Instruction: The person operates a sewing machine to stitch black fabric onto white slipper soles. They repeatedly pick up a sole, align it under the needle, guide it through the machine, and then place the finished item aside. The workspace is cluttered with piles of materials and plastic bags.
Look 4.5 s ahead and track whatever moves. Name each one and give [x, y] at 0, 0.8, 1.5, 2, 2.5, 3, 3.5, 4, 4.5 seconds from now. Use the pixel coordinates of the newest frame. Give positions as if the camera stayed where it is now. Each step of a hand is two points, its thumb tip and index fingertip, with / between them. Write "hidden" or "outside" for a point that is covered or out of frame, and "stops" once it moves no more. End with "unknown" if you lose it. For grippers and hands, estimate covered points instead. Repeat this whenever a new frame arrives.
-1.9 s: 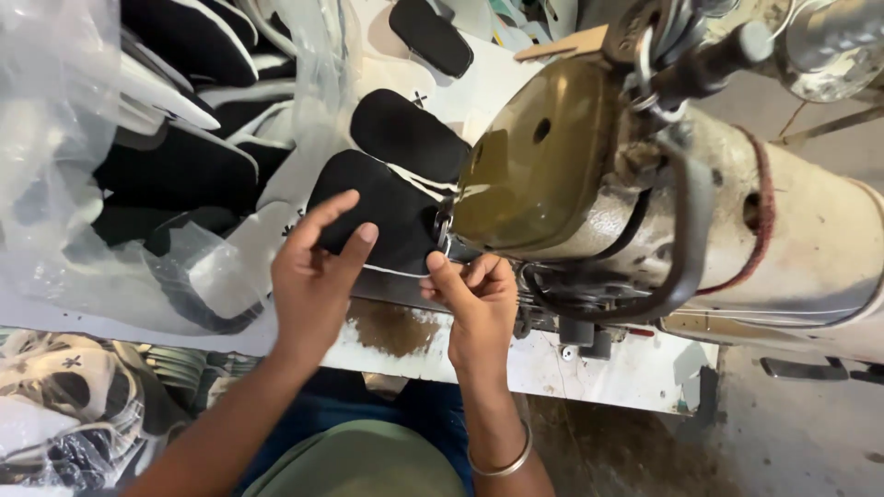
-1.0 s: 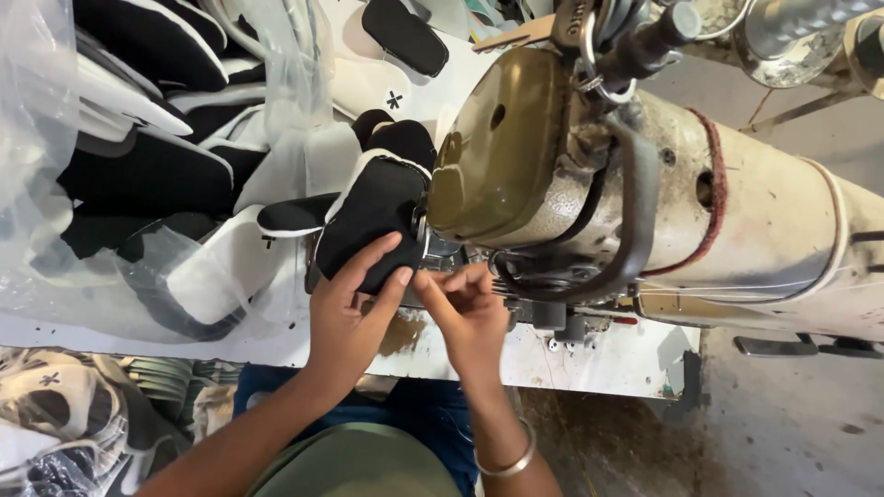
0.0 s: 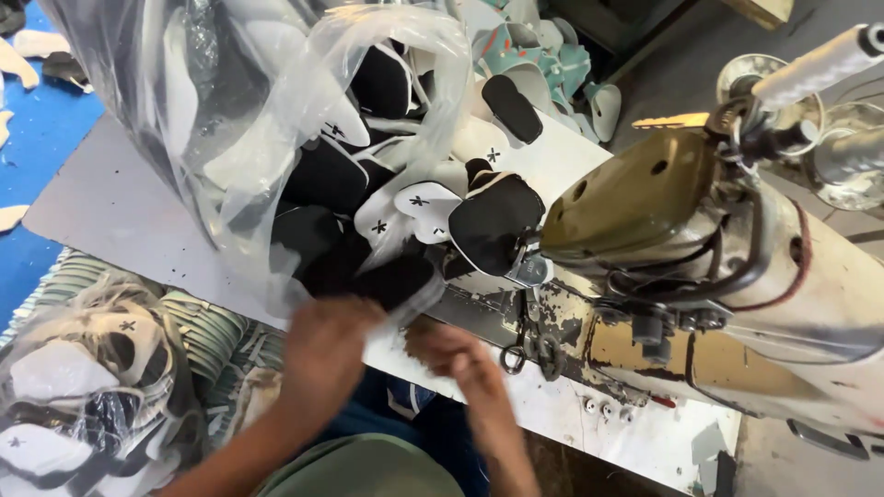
black and white fabric shoe piece: [387, 286] [428, 352] [478, 317] [478, 295] [478, 273] [487, 247] [459, 245] [457, 276] [476, 269]
left hand: [353, 337]/[364, 309] [436, 379]/[443, 325] [508, 365]/[504, 305] [497, 338]/[499, 275] [486, 315]/[504, 257] [488, 283]/[514, 233] [490, 294]/[481, 242] [464, 316]/[456, 290] [493, 315]/[490, 287]
right hand: [461, 356]/[447, 344] [459, 394]/[446, 387] [518, 302]/[526, 310] [520, 299]/[537, 308] [506, 310]/[529, 322] [508, 298]/[526, 312] [514, 293]/[535, 309] [521, 292]/[534, 313] [519, 307]/[539, 320]

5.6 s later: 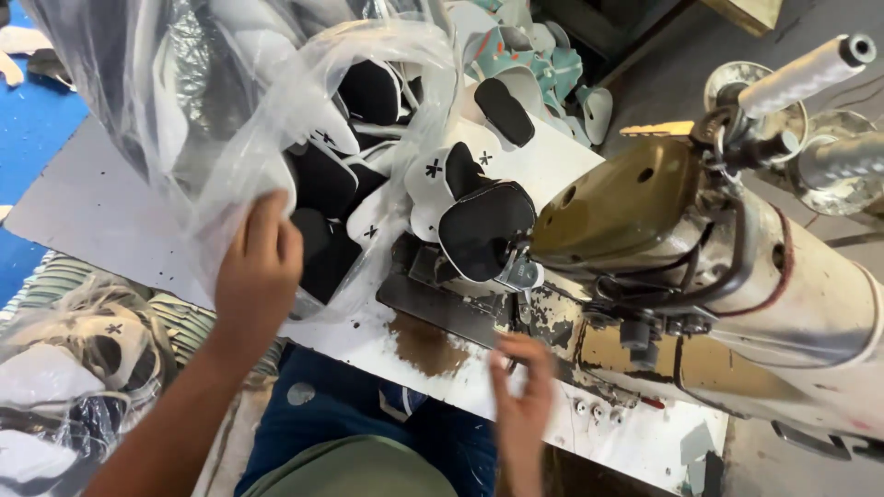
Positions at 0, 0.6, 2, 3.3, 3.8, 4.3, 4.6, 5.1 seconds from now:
black and white fabric shoe piece: [260, 186] [423, 370] [429, 358] [478, 276] [475, 253] [451, 253] [455, 252] [458, 266]
left hand: [289, 228]/[283, 201] [397, 363]/[388, 305] [425, 381]/[431, 352] [484, 318]/[498, 267] [492, 292]/[509, 240] [481, 291]/[468, 248] [452, 266]/[443, 238] [476, 311]/[474, 284]
right hand: [496, 360]/[504, 348] [442, 379]/[438, 361] [448, 413]/[463, 381] [500, 312]/[521, 323] [501, 303]/[519, 316] [509, 297]/[530, 313] [514, 288]/[531, 314] [502, 301]/[521, 319]

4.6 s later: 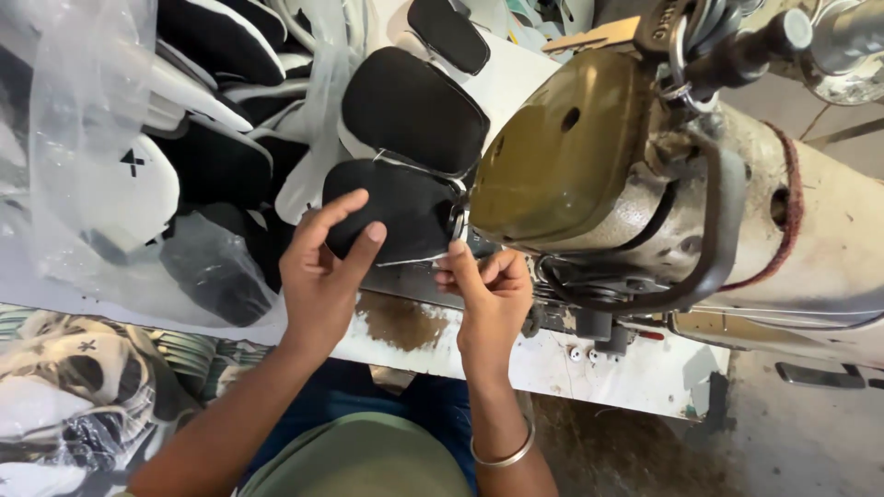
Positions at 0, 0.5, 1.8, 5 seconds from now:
black and white fabric shoe piece: [391, 211] [405, 226] [441, 203] [441, 203]
black and white fabric shoe piece: [124, 191] [124, 191] [124, 191] [383, 413]
left hand: [375, 236]/[361, 201] [420, 281]/[413, 250] [324, 366]/[333, 355] [367, 435]/[373, 398]
right hand: [464, 248]/[487, 275] [451, 265]/[477, 283] [497, 193]/[495, 190] [446, 353]/[440, 313]

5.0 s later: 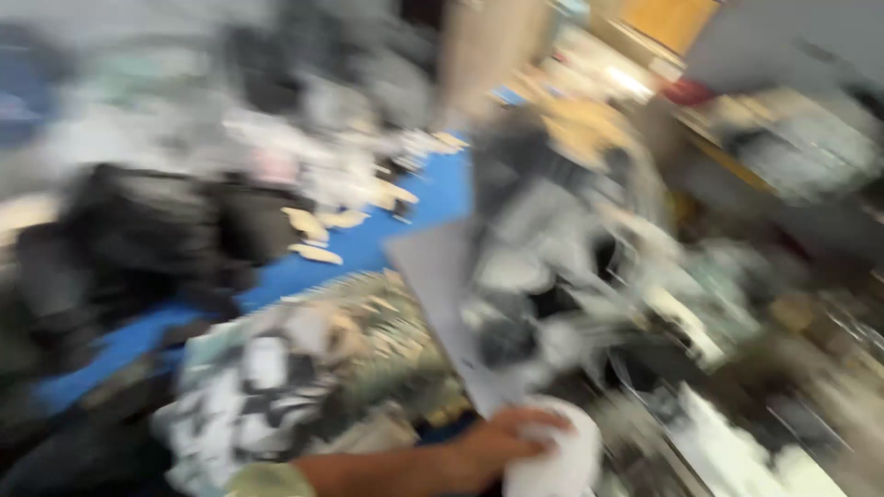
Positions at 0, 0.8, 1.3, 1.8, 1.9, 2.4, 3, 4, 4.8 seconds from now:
black and white fabric shoe piece: [552, 449] [551, 452] [533, 461] [572, 475] [580, 469] [602, 424] [621, 409] [605, 391] [611, 408]
left hand: [548, 445]/[560, 431] [546, 451]/[552, 432] [533, 489]/[545, 459] outside/[599, 486] outside/[609, 475] [610, 454]/[634, 421] [616, 427]/[649, 407] [603, 392]/[605, 373] [604, 447]/[610, 429]
right hand: [553, 496]/[567, 464] outside outside outside/[603, 488] [615, 487]/[612, 479] [621, 459]/[644, 478] [621, 458]/[633, 475] [632, 452]/[640, 479] [624, 460]/[636, 480]

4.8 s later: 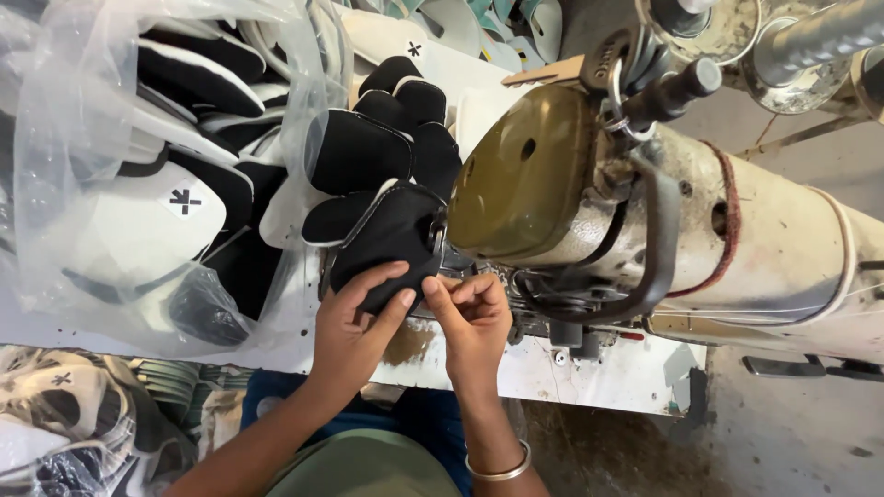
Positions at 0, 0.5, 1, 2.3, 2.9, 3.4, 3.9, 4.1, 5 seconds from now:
black and white fabric shoe piece: [389, 244] [405, 194] [406, 192] [406, 192] [406, 192] [406, 192] hidden hidden hidden
black and white fabric shoe piece: [152, 221] [152, 221] [180, 197] [379, 365] [389, 277] [386, 261] [385, 220] [368, 218] [374, 257]
left hand: [406, 299]/[403, 270] [411, 245]/[414, 221] [195, 235]/[153, 172] [397, 406]/[404, 371] [416, 320]/[407, 257] [394, 312]/[401, 248] [393, 267]/[412, 204] [403, 272]/[394, 212] [396, 313]/[394, 284]
right hand: [436, 287]/[458, 296] [717, 358]/[730, 382] [591, 356]/[616, 368] [427, 365]/[428, 338] [438, 271]/[465, 282] [423, 309]/[447, 308] [425, 274]/[451, 291] [432, 273]/[457, 291] [426, 284]/[451, 294]

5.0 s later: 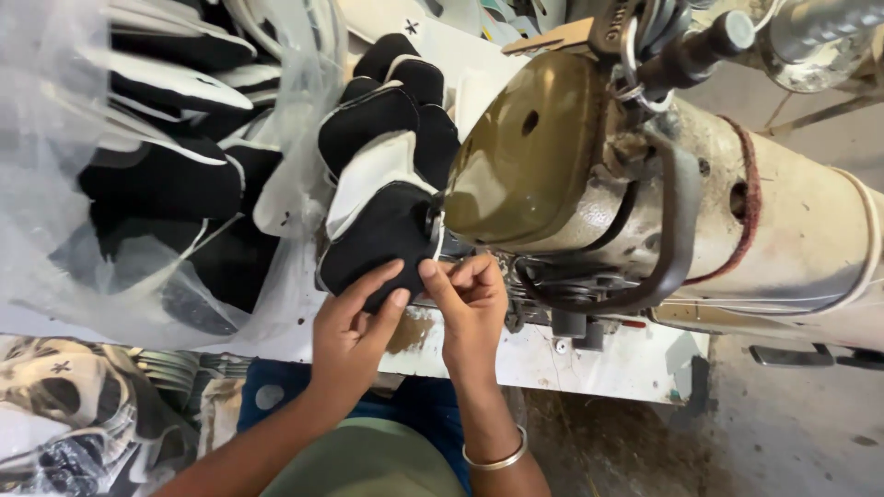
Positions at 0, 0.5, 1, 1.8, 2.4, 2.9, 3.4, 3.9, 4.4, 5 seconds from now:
black and white fabric shoe piece: [380, 242] [387, 191] stops
black and white fabric shoe piece: hidden hidden [234, 207] [288, 395] [328, 335] [360, 358] [358, 340] [375, 369] [400, 319] [396, 248]
left hand: [402, 299]/[400, 270] [414, 249]/[409, 211] [287, 199]/[239, 189] [233, 382]/[226, 350] [324, 367]/[339, 330] [376, 406]/[384, 348] [366, 377]/[381, 335] [390, 399]/[401, 373] [436, 359]/[419, 300] [402, 297]/[414, 227]
right hand: [433, 269]/[458, 281] [624, 333]/[684, 355] unknown

